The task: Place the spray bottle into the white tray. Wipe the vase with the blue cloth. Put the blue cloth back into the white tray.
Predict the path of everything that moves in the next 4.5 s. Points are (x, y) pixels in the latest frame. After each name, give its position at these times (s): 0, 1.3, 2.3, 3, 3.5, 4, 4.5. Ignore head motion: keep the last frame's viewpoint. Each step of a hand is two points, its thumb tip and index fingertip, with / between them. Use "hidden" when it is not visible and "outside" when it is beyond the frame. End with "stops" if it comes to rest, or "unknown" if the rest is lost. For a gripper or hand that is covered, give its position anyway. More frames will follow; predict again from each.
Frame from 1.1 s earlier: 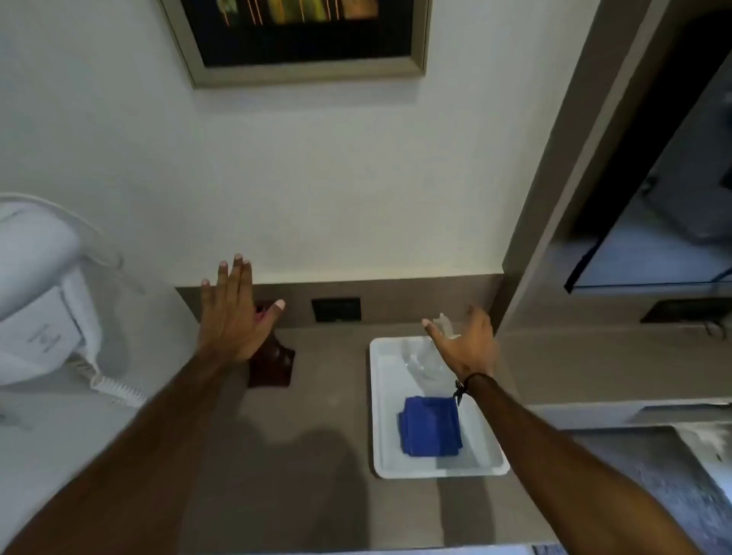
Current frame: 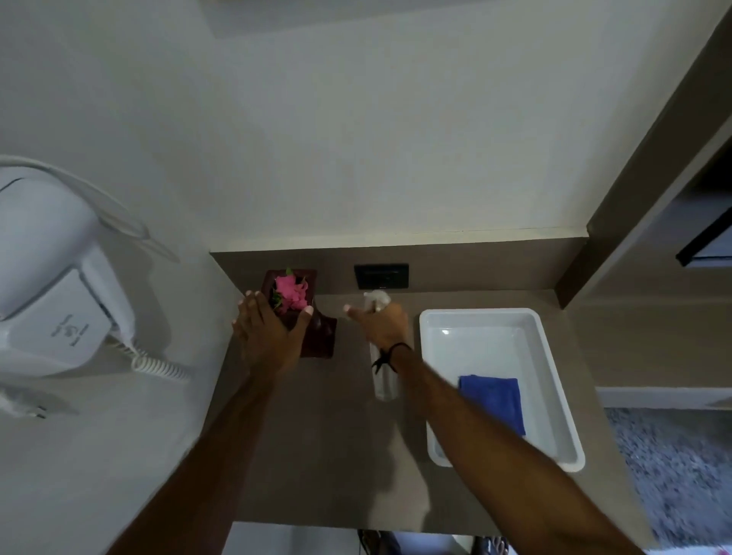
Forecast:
clear spray bottle: (382, 349) (483, 329) stops
blue cloth: (494, 402) (494, 402) (347, 303) (324, 303) (329, 313) (328, 317) (333, 298)
right hand: (347, 307)/(364, 318) (469, 365)/(509, 341) (344, 297)/(348, 305) (325, 304)/(321, 311) (331, 329)/(334, 325) (330, 334)/(333, 328) (337, 295)/(337, 295)

